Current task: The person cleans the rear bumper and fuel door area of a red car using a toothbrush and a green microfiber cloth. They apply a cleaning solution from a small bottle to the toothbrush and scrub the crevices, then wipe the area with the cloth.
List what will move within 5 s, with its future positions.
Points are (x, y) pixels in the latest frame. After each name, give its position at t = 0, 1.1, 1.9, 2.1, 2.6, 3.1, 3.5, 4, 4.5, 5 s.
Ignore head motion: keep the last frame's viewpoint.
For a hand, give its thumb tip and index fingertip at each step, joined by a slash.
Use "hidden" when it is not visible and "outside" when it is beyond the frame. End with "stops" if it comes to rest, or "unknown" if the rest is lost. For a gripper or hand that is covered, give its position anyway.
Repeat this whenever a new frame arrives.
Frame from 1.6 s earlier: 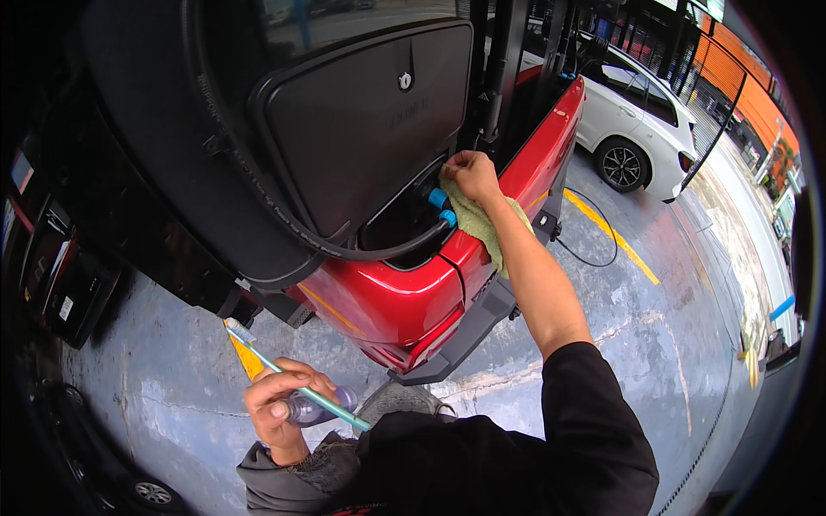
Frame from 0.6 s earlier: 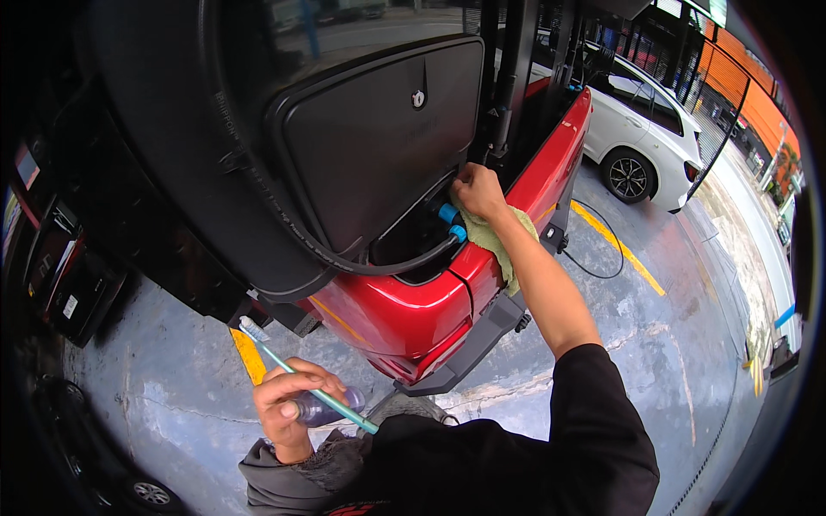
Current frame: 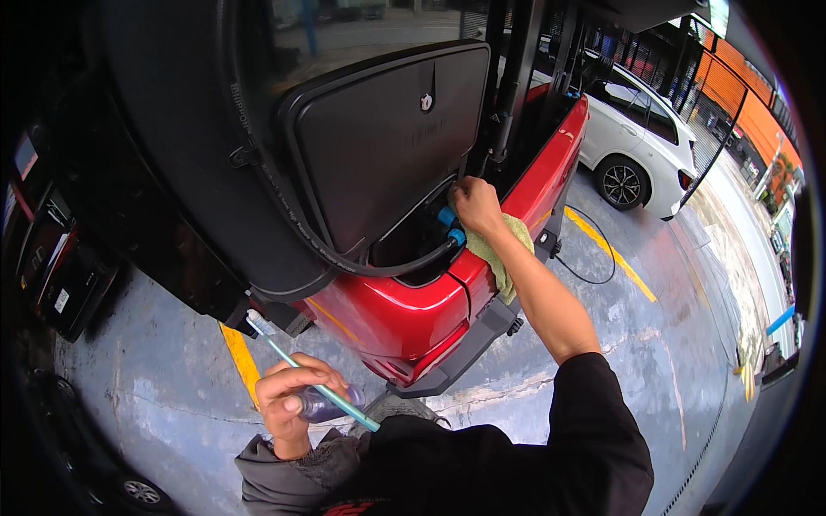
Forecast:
green microfiber cloth: (494, 253) (489, 241) (489, 272) (488, 274) (493, 272) (491, 274) (490, 281) (488, 286) (484, 251) (468, 269)
teal toothbrush: (310, 379) (312, 382) (358, 419) (352, 424) (334, 410) (311, 409) (310, 403) (314, 401) (316, 412) (316, 421)
small clear bottle: (327, 404) (324, 405) (372, 441) (366, 443) (346, 433) (321, 431) (319, 424) (323, 423) (327, 434) (326, 441)
left hand: (292, 403)/(326, 375) (296, 410)/(332, 384) (341, 448)/(374, 422) (336, 454)/(370, 425) (314, 440)/(355, 415) (298, 438)/(334, 421) (290, 432)/(333, 416) (297, 430)/(335, 414) (300, 440)/(336, 423) (300, 447)/(336, 430)
right hand: (458, 190)/(457, 188) (460, 184)/(461, 187) (448, 208)/(448, 203) (439, 212)/(439, 208) (434, 211)/(439, 207) (433, 215)/(442, 211) (441, 214)/(445, 205) (436, 211)/(442, 206) (462, 175)/(465, 178) (440, 204)/(450, 192)

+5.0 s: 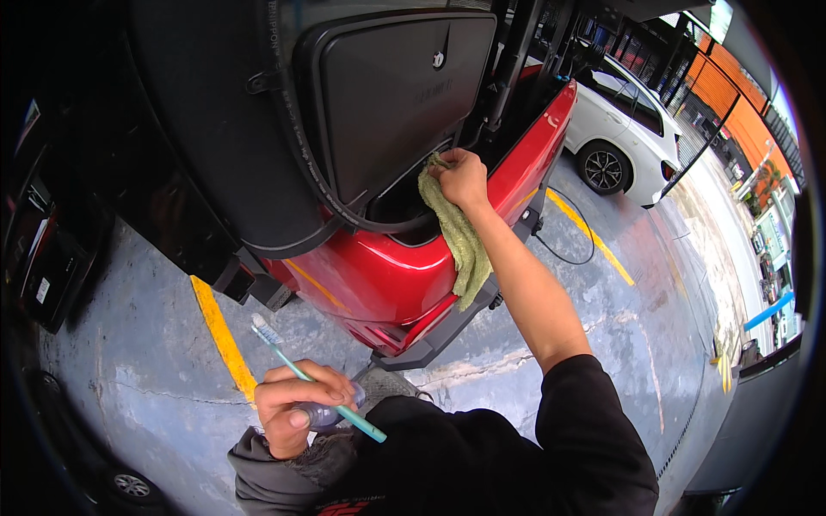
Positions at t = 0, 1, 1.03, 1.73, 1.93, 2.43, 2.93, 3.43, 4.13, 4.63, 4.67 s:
teal toothbrush: (318, 388) (319, 396) (318, 396) (315, 391) (312, 387) (316, 385) (305, 385) (312, 384) (306, 384) (299, 384) (299, 383)
small clear bottle: (329, 410) (333, 419) (331, 419) (326, 412) (325, 408) (329, 408) (317, 409) (322, 406) (316, 404) stops
left hand: (302, 419)/(337, 398) (302, 427)/(336, 404) (302, 427)/(336, 404) (300, 421)/(334, 401) (298, 420)/(333, 398) (298, 416)/(337, 396) (289, 416)/(326, 398) (297, 413)/(335, 396) (287, 414)/(330, 396) (282, 412)/(320, 396) (281, 412)/(321, 396)
right hand: (433, 168)/(443, 158) (429, 170)/(438, 165) (429, 170)/(438, 165) (429, 171)/(432, 167) (430, 171)/(433, 165) (433, 168)/(446, 164) (450, 178)/(451, 155) (444, 191)/(446, 179) (437, 168)/(442, 158) (438, 174)/(446, 164) (438, 174)/(445, 164)

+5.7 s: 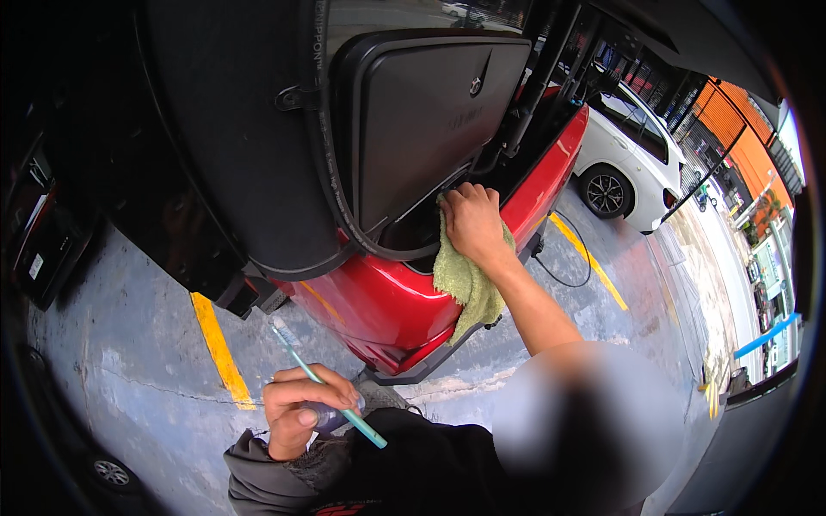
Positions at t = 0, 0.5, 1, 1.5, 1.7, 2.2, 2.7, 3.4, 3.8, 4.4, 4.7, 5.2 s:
green microfiber cloth: (466, 275) (469, 272) (468, 273) (472, 269) (475, 266) (476, 262) (476, 262) (476, 261) (475, 264) (474, 260) (472, 257) (471, 253)
teal toothbrush: (327, 390) (326, 384) (329, 385) (337, 379) (344, 377) (348, 372) (357, 370) (369, 372) (383, 378) (403, 398) (423, 405) (435, 411)
small clear bottle: (332, 414) (330, 407) (331, 410) (336, 406) (341, 403) (344, 400) (352, 395) (363, 400) (375, 407) (403, 421) (430, 426) (445, 426)
left hand: (310, 418)/(345, 404) (306, 411)/(346, 398) (310, 414)/(351, 400) (319, 409)/(359, 396) (328, 405)/(363, 394) (330, 401)/(367, 390) (342, 397)/(374, 387) (358, 402)/(385, 388) (372, 411)/(401, 394) (399, 431)/(414, 413) (426, 438)/(429, 421) (439, 439)/(438, 423)
right hand: (447, 206)/(451, 201) (446, 199)/(448, 201) (447, 201)/(453, 197) (445, 199)/(455, 192) (449, 201)/(460, 196) (448, 202)/(461, 199) (447, 203)/(457, 201) (442, 200)/(456, 196) (444, 201)/(453, 197) (459, 193)/(466, 189) (469, 187)/(473, 182) (455, 176)/(459, 172)

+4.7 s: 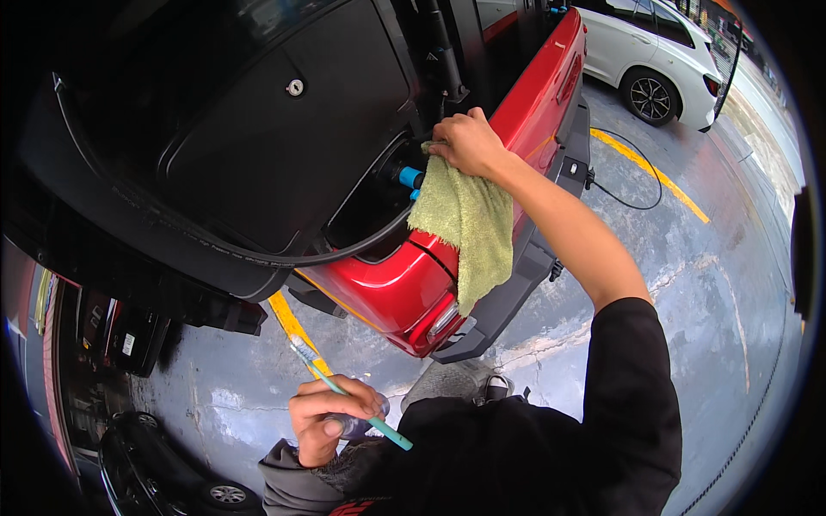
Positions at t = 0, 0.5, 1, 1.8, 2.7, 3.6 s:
green microfiber cloth: (466, 222) (465, 218) (455, 213) (455, 216) (460, 217) (455, 207)
teal toothbrush: (348, 399) (357, 406) (354, 395) (361, 387) (359, 382) (356, 397)
small clear bottle: (356, 419) (370, 421) (368, 410) (374, 404) (376, 400) (364, 417)
left hand: (334, 430)/(370, 413) (344, 432)/(375, 416) (335, 410)/(366, 396) (339, 405)/(368, 389) (336, 402)/(363, 380) (332, 418)/(369, 400)
right hand: (433, 151)/(439, 144) (414, 146)/(420, 140) (406, 150)/(410, 148) (403, 161)/(401, 149) (403, 155)/(403, 146) (409, 141)/(414, 143)

